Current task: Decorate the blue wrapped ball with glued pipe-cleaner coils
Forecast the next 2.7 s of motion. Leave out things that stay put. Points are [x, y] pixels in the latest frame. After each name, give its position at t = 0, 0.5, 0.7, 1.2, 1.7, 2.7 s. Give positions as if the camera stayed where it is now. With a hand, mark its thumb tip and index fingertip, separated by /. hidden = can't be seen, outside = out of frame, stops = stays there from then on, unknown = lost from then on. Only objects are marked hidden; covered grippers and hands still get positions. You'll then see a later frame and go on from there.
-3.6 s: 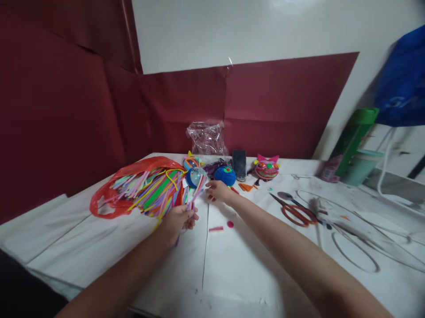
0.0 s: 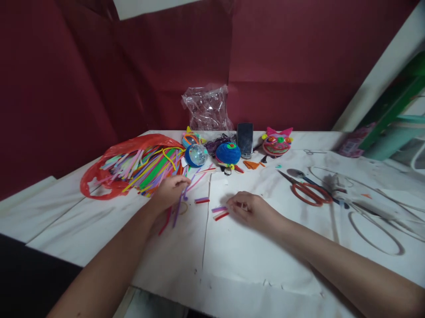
bunch of long pink and purple pipe cleaners: [184, 190] [169, 181] [173, 178] hidden hidden hidden
small white strip: hidden hidden hidden hidden [254, 167] [238, 189]
left hand: [186, 184]/[191, 183] [171, 183]/[176, 185] [172, 183]/[176, 185] [204, 177]/[202, 174] [213, 168]/[209, 169] [237, 187]/[239, 191]
right hand: [233, 207]/[227, 210] [234, 207]/[228, 210] [243, 193]/[237, 197] [267, 168]/[260, 173] [258, 175]/[252, 178] [239, 190]/[236, 192]

